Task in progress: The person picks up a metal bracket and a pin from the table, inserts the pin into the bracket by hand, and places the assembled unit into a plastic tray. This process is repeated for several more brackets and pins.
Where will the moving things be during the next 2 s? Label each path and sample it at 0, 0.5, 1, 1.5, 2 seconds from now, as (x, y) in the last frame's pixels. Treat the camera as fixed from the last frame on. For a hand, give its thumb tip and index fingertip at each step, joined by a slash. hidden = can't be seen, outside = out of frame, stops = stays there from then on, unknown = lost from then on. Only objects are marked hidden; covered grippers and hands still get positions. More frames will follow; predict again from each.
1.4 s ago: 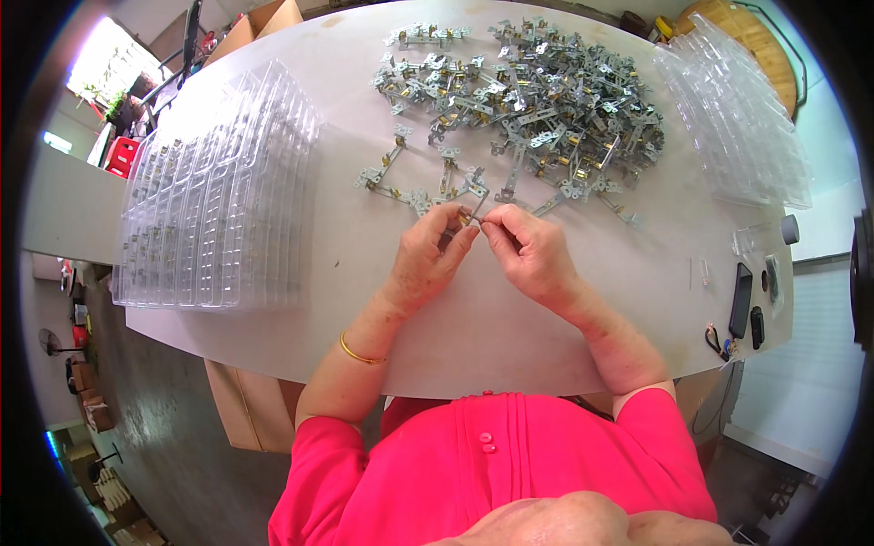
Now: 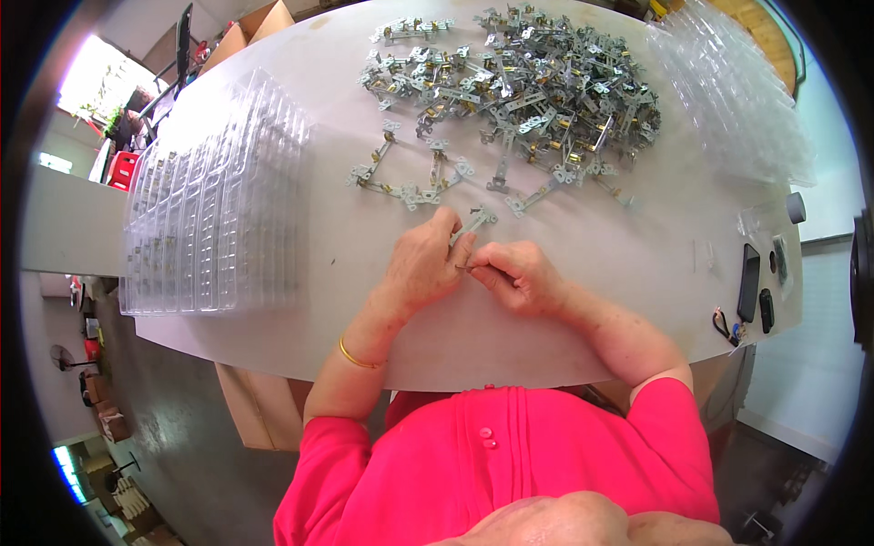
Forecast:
silver metal bracket: (467, 229) (461, 229) (434, 226) (148, 227) (169, 177)
thin dark metal pin tool: (492, 270) (482, 278) (494, 271) (500, 259) (505, 242)
left hand: (471, 236)/(455, 229) (456, 238)/(445, 232) (433, 237)/(418, 230) (137, 198)/(143, 200) (165, 162)/(164, 177)
right hand: (478, 275)/(478, 269) (471, 287)/(471, 282) (482, 274)/(484, 272) (489, 261)/(492, 260) (496, 244)/(498, 247)

